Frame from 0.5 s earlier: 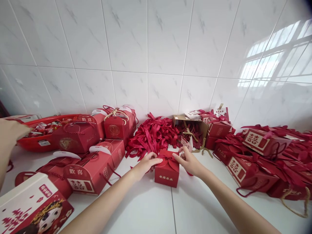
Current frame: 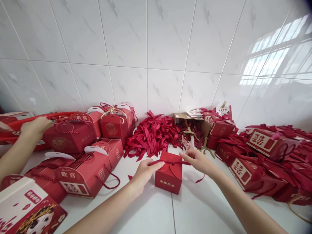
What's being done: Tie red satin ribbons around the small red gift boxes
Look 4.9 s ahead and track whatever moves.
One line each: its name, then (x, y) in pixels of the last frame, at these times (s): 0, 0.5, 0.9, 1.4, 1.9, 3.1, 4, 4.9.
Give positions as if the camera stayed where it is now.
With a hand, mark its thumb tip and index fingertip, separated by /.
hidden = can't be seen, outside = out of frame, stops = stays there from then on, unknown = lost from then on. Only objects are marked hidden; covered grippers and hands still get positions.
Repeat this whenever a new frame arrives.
small red gift box with petal top: (169, 174) (172, 175) (172, 175) (175, 175) (175, 175) (175, 175) (173, 179) (172, 179)
red satin ribbon: (170, 162) (172, 163) (171, 164) (173, 163) (179, 157) (177, 162) (172, 159) (175, 161)
left hand: (164, 161)/(160, 166) (160, 161)/(149, 168) (158, 161)/(145, 166) (157, 155)/(152, 156) (172, 153)/(171, 156) (169, 158)/(158, 160) (179, 148)/(180, 146) (174, 157)/(171, 157)
right hand: (180, 153)/(188, 162) (185, 162)/(193, 167) (187, 166)/(194, 168) (187, 161)/(187, 165) (187, 157)/(183, 159) (179, 160)/(179, 164) (172, 164)/(171, 168) (173, 158)/(177, 168)

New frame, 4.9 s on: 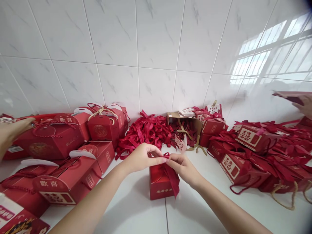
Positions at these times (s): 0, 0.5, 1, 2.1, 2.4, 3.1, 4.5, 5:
small red gift box with petal top: (163, 181) (164, 182) (163, 180) (159, 183) (159, 188) (155, 197) stops
red satin ribbon: (167, 162) (165, 162) (165, 160) (164, 161) (163, 169) (161, 176) (157, 182) (158, 181)
left hand: (166, 159)/(163, 158) (163, 164)/(160, 162) (162, 159)/(161, 160) (163, 165)/(161, 165) (161, 172)/(159, 171) (156, 179)/(156, 179) (150, 184)/(153, 177) (148, 177)/(153, 180)
right hand: (165, 159)/(169, 169) (166, 159)/(168, 157) (167, 162)/(164, 164) (163, 162)/(160, 166) (167, 165)/(164, 168) (165, 175)/(165, 168) (169, 184)/(153, 193) (169, 181)/(153, 192)

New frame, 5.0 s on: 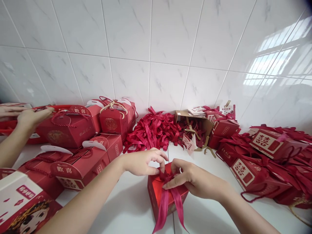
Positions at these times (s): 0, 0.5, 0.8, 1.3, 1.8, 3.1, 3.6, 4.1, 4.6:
small red gift box with petal top: (167, 194) (167, 195) (168, 195) (168, 194) (168, 194) (172, 198) (170, 198) stops
red satin ribbon: (167, 178) (168, 178) (168, 178) (169, 181) (169, 181) (173, 182) (170, 180) stops
left hand: (157, 172)/(162, 176) (160, 171)/(166, 177) (159, 170)/(167, 172) (162, 178)/(160, 180) (167, 177)/(162, 176) (172, 175)/(161, 179) (170, 181)/(169, 176) (173, 176)/(167, 181) (172, 178)/(162, 184)
right hand: (178, 179)/(162, 189) (179, 181)/(162, 190) (180, 179)/(164, 190) (179, 181)/(164, 192) (182, 178)/(165, 191) (185, 171)/(185, 178) (180, 172)/(179, 166) (176, 173)/(189, 180) (179, 175)/(193, 182)

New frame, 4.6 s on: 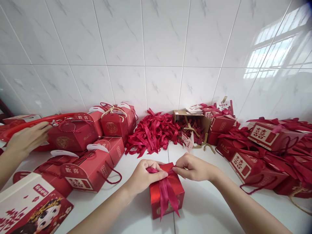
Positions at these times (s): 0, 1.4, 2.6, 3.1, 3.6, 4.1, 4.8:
small red gift box with petal top: (166, 192) (164, 194) (162, 188) (240, 92) (239, 119) (237, 121) (237, 121)
red satin ribbon: (165, 176) (164, 178) (160, 171) (253, 79) hidden hidden hidden
left hand: (168, 173)/(159, 180) (166, 177)/(150, 181) (145, 154)/(153, 161) (154, 161)/(157, 165) (159, 165)/(159, 170) (163, 171)/(160, 174) (164, 174)/(162, 176)
right hand: (175, 171)/(188, 176) (174, 176)/(186, 175) (180, 198)/(161, 167) (242, 95)/(264, 83) (235, 117)/(243, 120) (206, 111)/(206, 107) (176, 124)/(175, 120)

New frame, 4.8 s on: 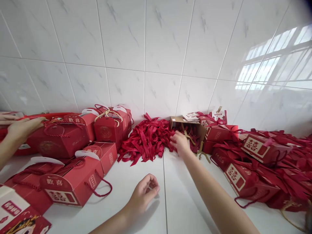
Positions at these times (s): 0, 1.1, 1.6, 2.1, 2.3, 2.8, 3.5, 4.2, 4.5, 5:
red satin ribbon: hidden (171, 141) (196, 142) (234, 165) (228, 184) (219, 178) (207, 169) (198, 203) (191, 188) (190, 186)
red gift box with rope handles: (72, 181) (72, 181) (72, 181) (77, 184) (81, 183) (151, 196) (153, 195) (148, 185) (147, 178) (147, 177)
left hand: (160, 186)/(157, 188) (161, 187)/(158, 189) (147, 176)/(147, 172) (99, 168)/(82, 161) (101, 173)/(90, 162) (161, 190)/(157, 171) (149, 201)/(162, 180) (148, 177)/(155, 176) (148, 166)/(155, 165) (151, 164)/(155, 166)
right hand: (174, 132)/(172, 128) (169, 137)/(166, 137) (207, 129)/(212, 121) (238, 123)/(231, 130) (216, 127)/(220, 141) (188, 144)/(203, 155) (187, 147)/(191, 160) (171, 160)/(173, 162) (172, 151)/(178, 158) (169, 162)/(182, 161)

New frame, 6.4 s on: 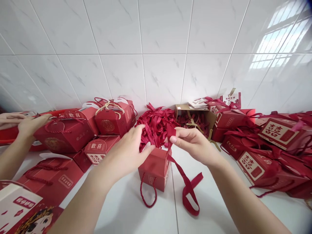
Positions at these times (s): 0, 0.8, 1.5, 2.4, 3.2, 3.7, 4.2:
red satin ribbon: (181, 172) (168, 164) (158, 168) (172, 174) (174, 158) (177, 152) (176, 151)
red gift box with rope handles: (155, 170) (153, 175) (151, 179) (153, 174) stops
left hand: (152, 146)/(149, 135) (154, 158)/(144, 158) (143, 168)/(142, 157) (135, 146)/(130, 146) (148, 157)/(140, 156) (137, 130)/(129, 137) (130, 124)/(125, 128)
right hand: (171, 139)/(171, 148) (163, 137)/(162, 148) (149, 154)/(152, 162) (172, 150)/(177, 154) (176, 158)/(184, 165) (190, 142)/(194, 152) (217, 122)/(219, 129)

